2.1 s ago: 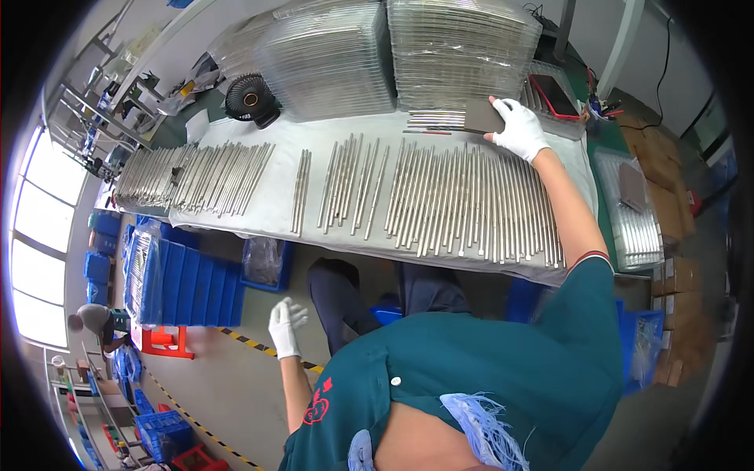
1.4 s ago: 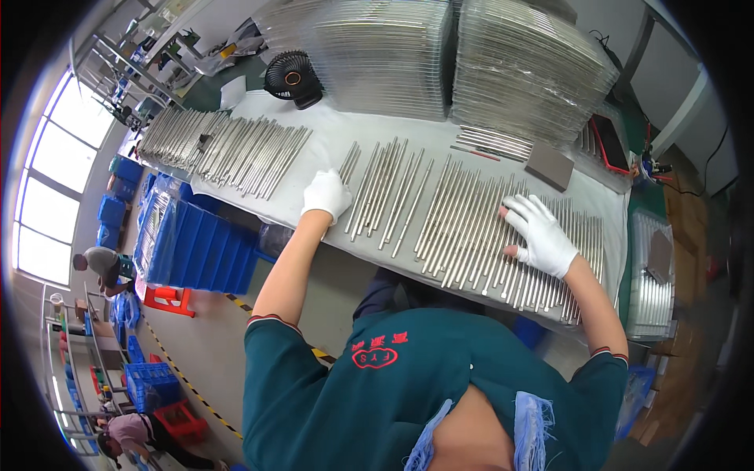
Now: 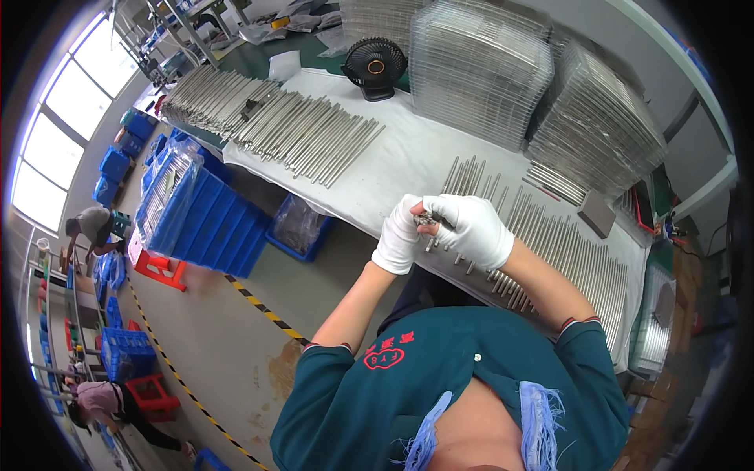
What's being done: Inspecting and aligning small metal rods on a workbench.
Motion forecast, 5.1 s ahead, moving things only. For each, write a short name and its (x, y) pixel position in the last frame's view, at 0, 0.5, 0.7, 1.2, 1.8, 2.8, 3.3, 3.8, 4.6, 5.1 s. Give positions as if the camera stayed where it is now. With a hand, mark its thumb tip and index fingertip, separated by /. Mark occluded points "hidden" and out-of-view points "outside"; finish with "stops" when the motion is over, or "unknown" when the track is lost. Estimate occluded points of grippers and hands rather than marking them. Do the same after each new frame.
small bunch of metal rods: (425, 219) (428, 219) (430, 218) (410, 184) (429, 203) (442, 200) (437, 221) (435, 212) (423, 199) hidden
wide row of metal rods: (548, 257) (548, 257) (548, 257) (548, 257) (548, 257) (548, 257) (548, 257) (548, 257) (539, 258) (490, 224)
left hand: (429, 215)/(433, 208) (431, 223)/(433, 206) (438, 224)/(438, 209) (379, 150)/(390, 150) (420, 185)/(430, 186) (435, 204)/(440, 197) (440, 222)/(446, 209) (425, 207)/(429, 197) (420, 186)/(405, 186) (441, 229)/(435, 202)
right hand: (422, 231)/(419, 210) (426, 231)/(422, 210) (427, 233)/(422, 205) (441, 212)/(440, 160) (428, 214)/(425, 195) (449, 193)/(438, 173) (450, 210)/(440, 211) (455, 215)/(440, 195) (503, 285)/(503, 247) (491, 124)/(470, 125)

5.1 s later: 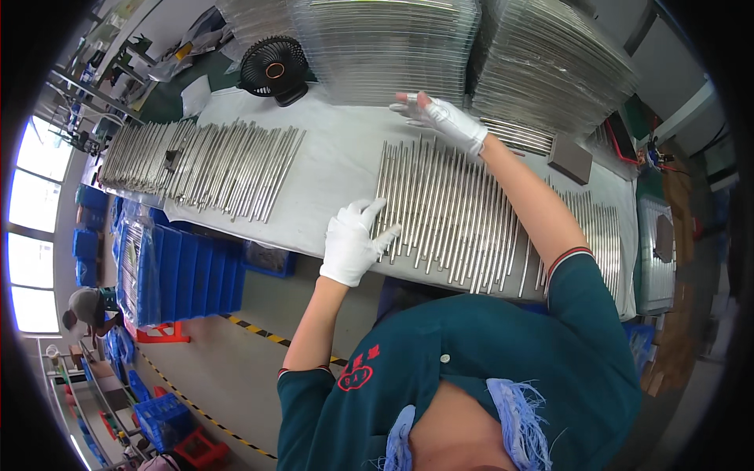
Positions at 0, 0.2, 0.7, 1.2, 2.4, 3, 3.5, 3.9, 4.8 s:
wide row of metal rods: (448, 210) (443, 210) (441, 214) (446, 221) (450, 233) (451, 235) (441, 237) (456, 242) (468, 240)
left hand: (396, 228)/(381, 200) (415, 279)/(407, 225) (438, 293)/(438, 235) (487, 306)/(505, 256) (456, 297)/(459, 236) (420, 295)/(415, 235) (425, 266)/(408, 215) (375, 235)/(347, 203) (300, 186)/(305, 160)
right hand: (418, 93)/(398, 97) (395, 88)/(373, 108) (441, 93)/(410, 109) (470, 117)/(440, 126) (435, 119)/(406, 135) (373, 130)/(357, 139) (464, 280)/(444, 225) (411, 263)/(393, 218) (480, 290)/(474, 242)

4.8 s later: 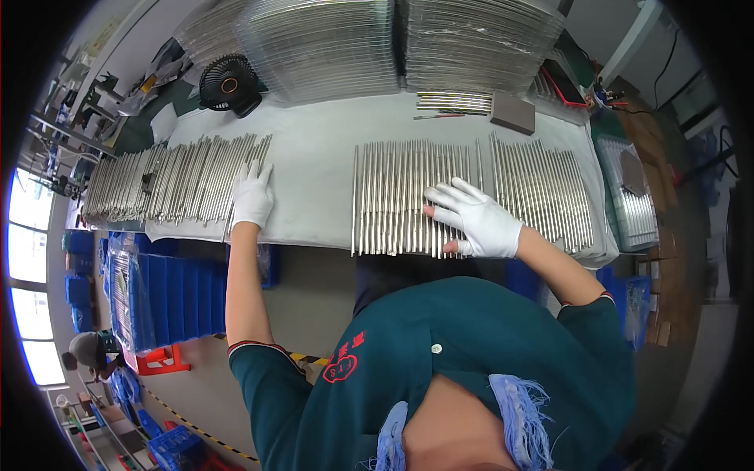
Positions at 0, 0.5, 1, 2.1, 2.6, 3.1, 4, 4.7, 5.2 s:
wide row of metal rods: (415, 198) (408, 199) (362, 199) (394, 201) (401, 202) (406, 202) (411, 201) (411, 202) (422, 203)
left hand: (266, 187)/(268, 163) (399, 194)/(393, 164) (342, 193)/(328, 165) (460, 266)/(459, 215) (479, 271)/(492, 232) (514, 280)/(534, 247) (511, 270)/(520, 237) (507, 279)/(518, 233) (516, 285)/(536, 245)
right hand: (442, 250)/(428, 206) (440, 233)/(423, 190) (499, 213)/(490, 168) (398, 105)/(377, 127) (438, 113)/(413, 124) (485, 113)/(456, 123) (483, 118)/(459, 121) (528, 183)/(518, 154) (550, 181)/(556, 165)

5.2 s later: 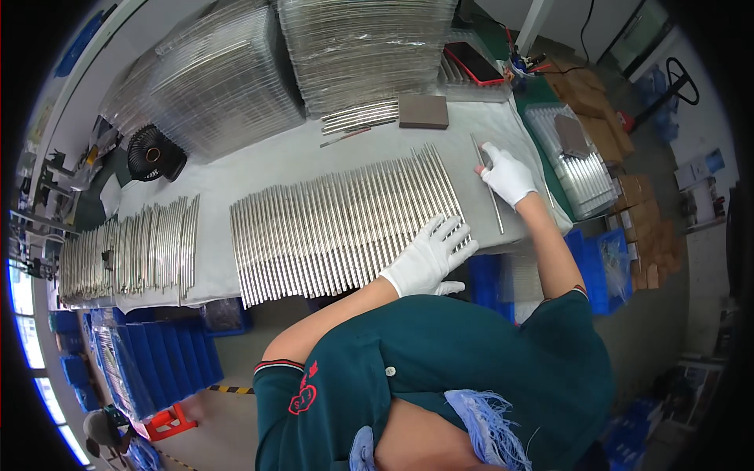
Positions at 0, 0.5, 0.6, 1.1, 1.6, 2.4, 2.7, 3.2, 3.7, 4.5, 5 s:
left hand: (462, 286)/(473, 241) (482, 283)/(494, 243) (485, 279)/(498, 247) (473, 273)/(487, 247) (415, 276)/(411, 227) (260, 241)/(235, 229) (263, 239)/(243, 228) (378, 295)/(347, 234) (374, 285)/(352, 235) (371, 306)/(351, 269) (258, 286)/(235, 267)
right hand: (480, 167)/(484, 149) (421, 116)/(409, 117) (395, 118)/(389, 120) (422, 112)/(398, 121) (389, 109)/(370, 125) (255, 146)/(251, 169) (247, 153)/(246, 170) (383, 289)/(365, 227) (378, 288)/(364, 236) (411, 276)/(408, 223) (435, 240)/(420, 184)

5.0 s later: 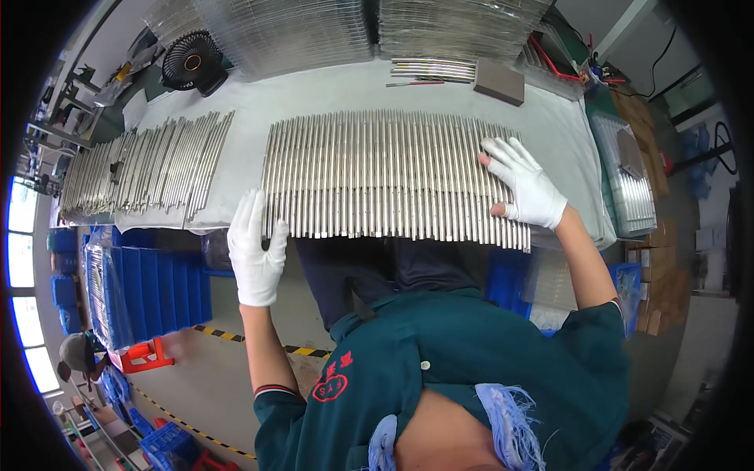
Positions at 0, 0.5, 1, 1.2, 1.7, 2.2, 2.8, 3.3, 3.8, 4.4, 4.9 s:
left hand: (280, 220)/(258, 193) (297, 164)/(273, 148) (321, 193)/(308, 165) (488, 294)/(488, 289) (527, 242)/(521, 249) (523, 247)/(519, 253) (517, 243)/(514, 256) (510, 235)/(507, 256) (507, 239)/(503, 254) (503, 234)/(498, 258) (500, 232)/(492, 259)
right hand: (488, 213)/(483, 152) (470, 207)/(456, 152) (537, 173)/(529, 143) (540, 209)/(532, 182) (528, 219)/(522, 192) (527, 221)/(522, 193) (527, 221)/(517, 195) (531, 207)/(525, 178) (513, 200)/(503, 173) (513, 201)/(502, 180) (499, 187)/(488, 153)

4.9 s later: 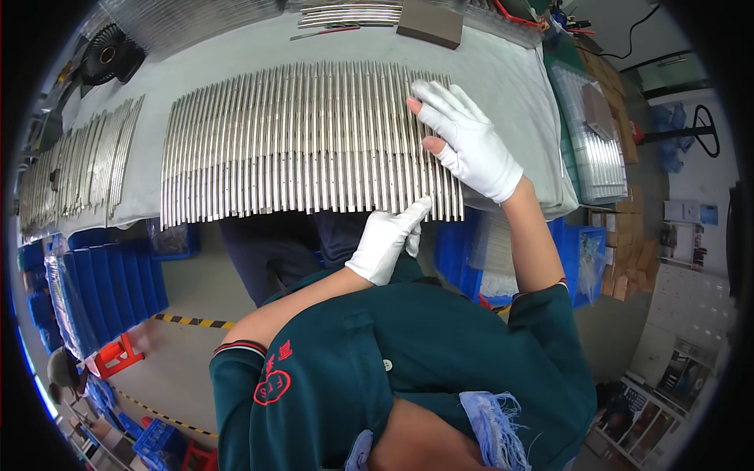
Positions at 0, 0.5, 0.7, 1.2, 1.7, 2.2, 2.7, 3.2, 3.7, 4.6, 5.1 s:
left hand: (427, 196)/(419, 229) (421, 198)/(411, 227) (423, 204)/(411, 232) (412, 202)/(410, 227) (423, 204)/(414, 228) (410, 198)/(405, 219) (402, 199)/(393, 228) (395, 202)/(395, 227) (392, 203)/(385, 230) (379, 200)/(372, 227) (369, 193)/(370, 222)
right hand: (423, 143)/(410, 104) (407, 144)/(397, 103) (408, 144)/(397, 104) unknown

